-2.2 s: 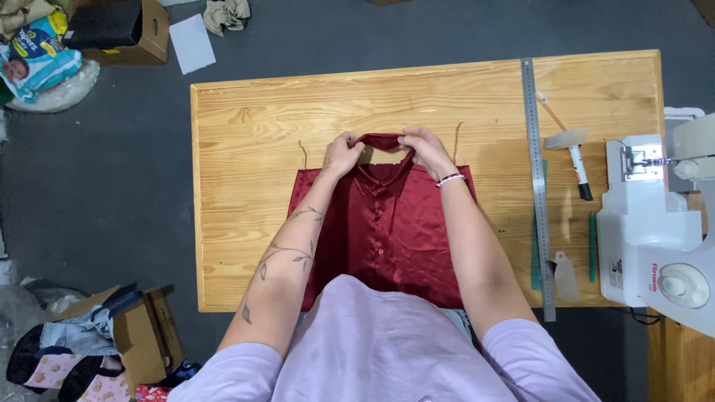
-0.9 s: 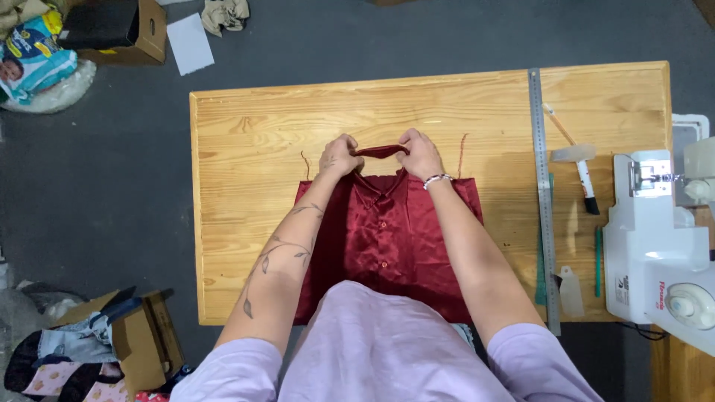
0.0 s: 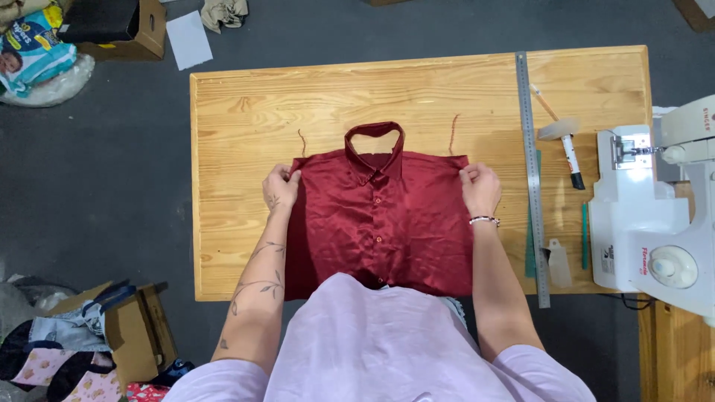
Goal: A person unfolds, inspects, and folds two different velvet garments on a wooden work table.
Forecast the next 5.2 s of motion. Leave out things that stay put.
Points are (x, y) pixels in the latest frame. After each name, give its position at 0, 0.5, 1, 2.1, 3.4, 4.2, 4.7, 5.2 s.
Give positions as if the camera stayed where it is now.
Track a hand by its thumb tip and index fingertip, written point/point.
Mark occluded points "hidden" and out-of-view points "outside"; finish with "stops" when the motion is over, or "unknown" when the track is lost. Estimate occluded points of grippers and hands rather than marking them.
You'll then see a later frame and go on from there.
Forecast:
left hand: (303, 175)/(296, 174) (287, 176)/(283, 177) (285, 185)/(282, 185) (356, 183)/(348, 159) (292, 221)/(289, 200) (292, 192)/(288, 191) (293, 192)/(294, 188) (304, 193)/(298, 192)
right hand: (459, 174)/(462, 172) (472, 172)/(475, 172) (465, 187)/(470, 183) (396, 175)/(402, 156) (460, 220)/(470, 204) (471, 201)/(477, 196) (463, 197)/(468, 193) (455, 197)/(462, 194)

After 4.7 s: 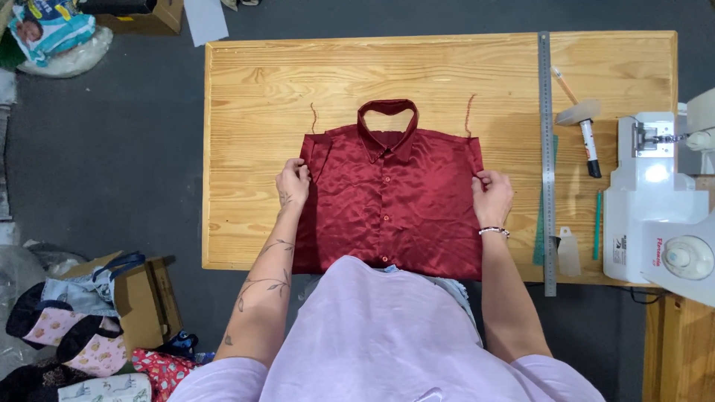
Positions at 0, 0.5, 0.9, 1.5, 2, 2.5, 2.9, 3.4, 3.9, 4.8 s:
left hand: (303, 166)/(305, 163) (314, 168)/(309, 166) (288, 161)/(286, 161) (298, 162)/(290, 159) (295, 159)/(288, 158) (334, 170)/(335, 158) (369, 158)/(361, 140) (354, 167)/(351, 148) (303, 200)/(300, 185) (297, 207)/(296, 187)
right hand: (475, 179)/(480, 175) (467, 179)/(474, 177) (488, 174)/(491, 175) (489, 173)/(503, 168) (494, 171)/(502, 164) (461, 169)/(460, 160) (415, 158)/(418, 139) (422, 167)/(426, 147) (471, 214)/(481, 198) (487, 222)/(490, 206)

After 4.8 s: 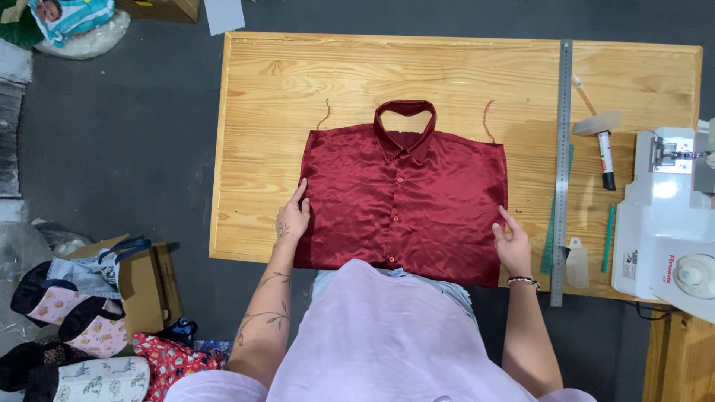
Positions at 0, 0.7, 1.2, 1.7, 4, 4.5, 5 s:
left hand: (306, 200)/(306, 181) (306, 201)/(308, 182) (308, 202)/(308, 182) (312, 204)/(307, 183) (411, 319)/(400, 242) (425, 285)/(383, 234) (408, 264)/(406, 238)
right hand: (496, 227)/(500, 211) (494, 229)/(500, 210) (494, 229)/(501, 209) (493, 229)/(500, 209) (469, 329)/(460, 234) unknown

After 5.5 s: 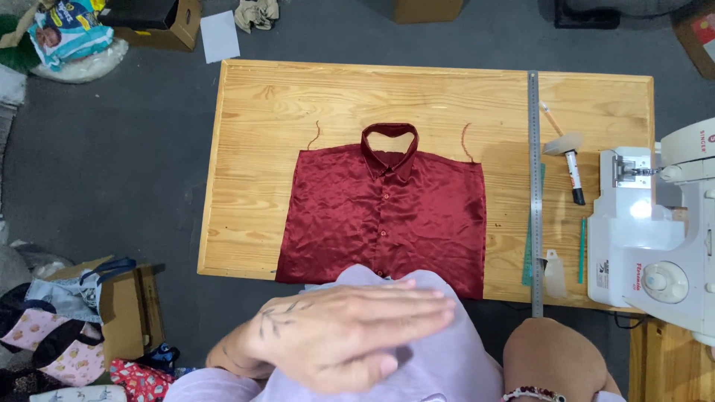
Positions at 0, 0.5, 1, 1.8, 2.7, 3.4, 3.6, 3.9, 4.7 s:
left hand: (396, 356)/(445, 312) (370, 400)/(442, 351) (335, 361)/(421, 333) (375, 190)/(401, 202) (384, 167)/(406, 196) (358, 214)/(365, 216) (317, 207)/(322, 206) (293, 208)/(294, 205) (296, 198)/(320, 151)
right hand: (341, 237)/(318, 217) (345, 103)/(306, 97) (503, 397)/(324, 288) (390, 161)/(369, 163) (387, 160)/(369, 165) (425, 233)/(419, 222) (475, 232)/(469, 222) (491, 233)/(484, 226) (473, 194)/(454, 171)

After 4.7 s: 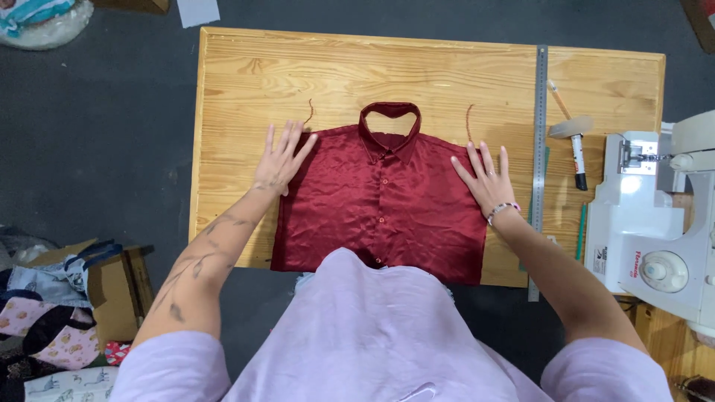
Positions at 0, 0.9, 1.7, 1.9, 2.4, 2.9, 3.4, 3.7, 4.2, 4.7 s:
left hand: (289, 190)/(313, 140) (317, 158)/(339, 141) (307, 167)/(325, 159) (285, 183)/(304, 174) (264, 199)/(287, 188) (259, 205)/(286, 188) (266, 216)/(286, 190) stops
right hand: (473, 185)/(455, 161) (474, 175)/(442, 157) (476, 193)/(450, 177) (492, 219)/(466, 201) (511, 237)/(483, 217) (510, 241)/(482, 218) (509, 239)/(482, 215) (511, 238)/(482, 214) (511, 240)/(482, 216) (506, 242)/(481, 215)

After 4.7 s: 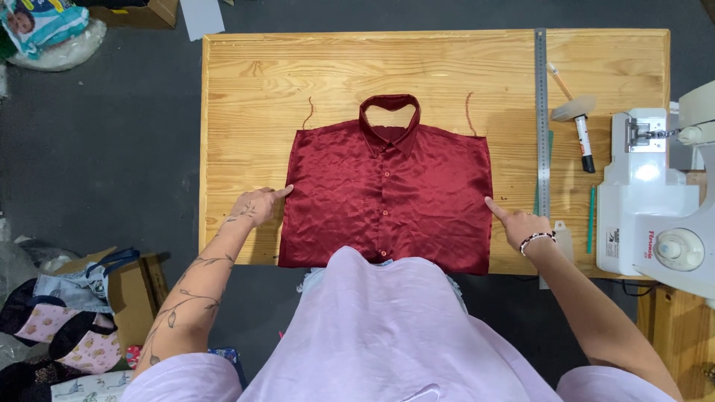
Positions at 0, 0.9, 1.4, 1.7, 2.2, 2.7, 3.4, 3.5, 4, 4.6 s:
burgundy satin collared shirt: (385, 193) (385, 193) (385, 193) (385, 193) (388, 193) (390, 186) (397, 107) (394, 120) (392, 138) (397, 129)
left hand: (269, 208)/(292, 189) (324, 172)/(336, 147) (286, 207)/(294, 191) (311, 204)/(294, 183) (310, 190)/(293, 181) (311, 101)/(301, 108) (293, 88)/(287, 93) (303, 131)/(296, 132) (303, 160)/(300, 162) (293, 143)/(279, 130)
right hand: (513, 225)/(486, 199) (457, 176)/(443, 155) (499, 228)/(484, 205) (484, 215)/(487, 202) (474, 200)/(491, 194) (496, 116)/(496, 122) (526, 88)/(531, 100) (498, 133)/(505, 139) (481, 167)/(484, 166) (506, 154)/(520, 142)

